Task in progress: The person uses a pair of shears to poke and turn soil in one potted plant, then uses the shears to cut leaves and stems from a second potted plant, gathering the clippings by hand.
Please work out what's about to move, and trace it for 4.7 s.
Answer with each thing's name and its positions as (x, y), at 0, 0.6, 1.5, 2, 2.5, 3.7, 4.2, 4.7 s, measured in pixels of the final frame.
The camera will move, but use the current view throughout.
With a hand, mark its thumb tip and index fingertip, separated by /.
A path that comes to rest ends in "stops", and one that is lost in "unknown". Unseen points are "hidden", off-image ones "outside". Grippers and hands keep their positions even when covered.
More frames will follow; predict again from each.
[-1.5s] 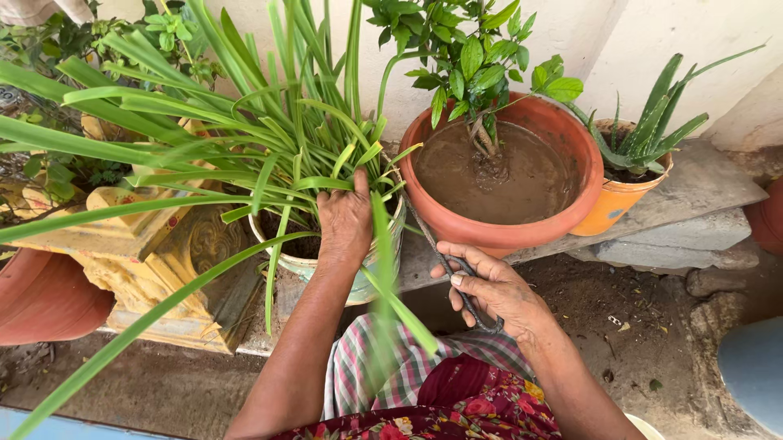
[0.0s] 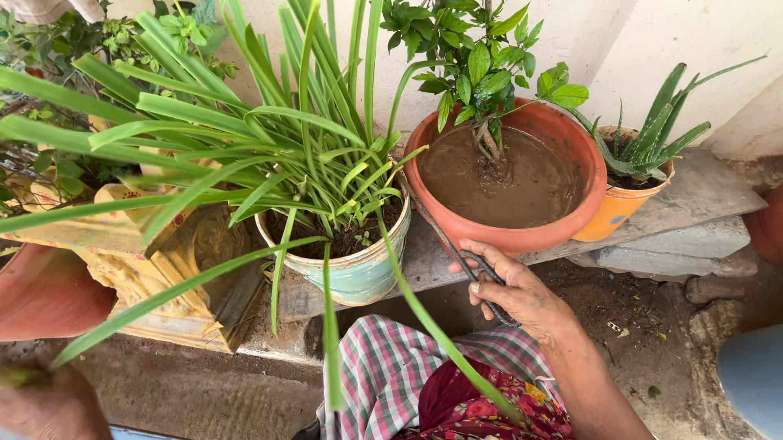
dark metal shears: (462, 259) (462, 254) (462, 258) (462, 257) (465, 248) (425, 186) (445, 176) (438, 177)
left hand: (50, 355)/(22, 366) (324, 293)/(328, 269) (379, 182)/(375, 182) (125, 239)/(129, 247) (351, 315)/(353, 298) (360, 194)/(349, 178) (361, 205)/(349, 184) (361, 208)/(349, 185)
right hand: (478, 287)/(465, 244) (483, 299)/(467, 248) (481, 294)/(469, 253) (476, 295)/(467, 253) (492, 285)/(480, 248) (449, 201)/(435, 178) (471, 189)/(453, 167) (465, 192)/(446, 171)

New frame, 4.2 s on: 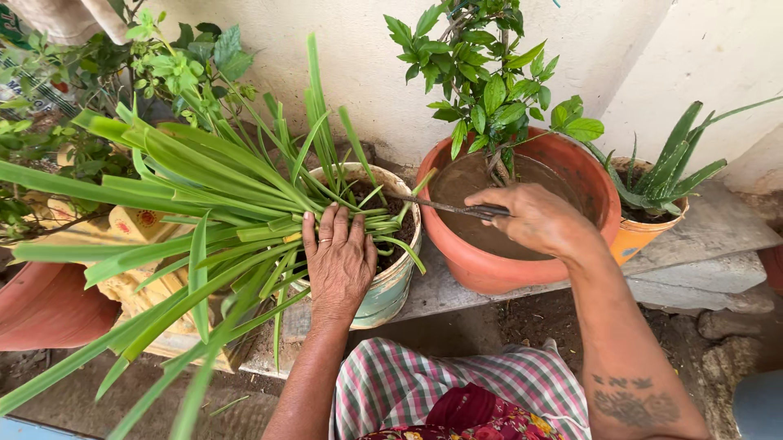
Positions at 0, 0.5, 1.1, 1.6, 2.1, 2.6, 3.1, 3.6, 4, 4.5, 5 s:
dark metal shears: (455, 209) (449, 209) (426, 207) (461, 234) (450, 239) (489, 246) (468, 271) (481, 249) (446, 267) (417, 300) (346, 289)
left hand: (367, 237)/(355, 214) (368, 240)/(356, 216) (368, 240)/(356, 216) (368, 239)/(356, 216) (368, 240)/(357, 217) (358, 244)/(340, 214) (321, 243)/(315, 233) (312, 297)/(298, 312) (311, 254)/(295, 235) (384, 194)/(326, 177) (388, 210)/(344, 180)
right hand: (483, 223)/(464, 200) (476, 226)/(456, 203) (460, 219)/(435, 196) (529, 259)/(490, 222) (509, 268)/(478, 232) (543, 250)/(503, 228) (528, 290)/(487, 255) (544, 254)/(506, 235) (509, 274)/(473, 257) (432, 319)/(409, 286) (402, 332)/(374, 298)

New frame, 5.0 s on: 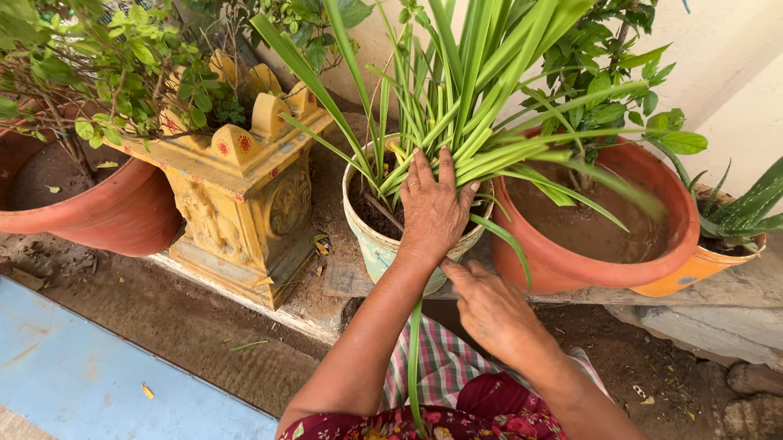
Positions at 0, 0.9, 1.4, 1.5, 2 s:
dark metal shears: (422, 244) (461, 252) (447, 259) (448, 260) (451, 270)
left hand: (475, 183)/(440, 145) (476, 203)/(438, 156) (466, 202)/(430, 157) (462, 206)/(427, 160) (452, 213)/(434, 167)
right hand: (466, 297)/(447, 259) (462, 264)/(449, 252) (462, 274)/(457, 259) (472, 285)/(459, 260) (465, 289)/(447, 258)

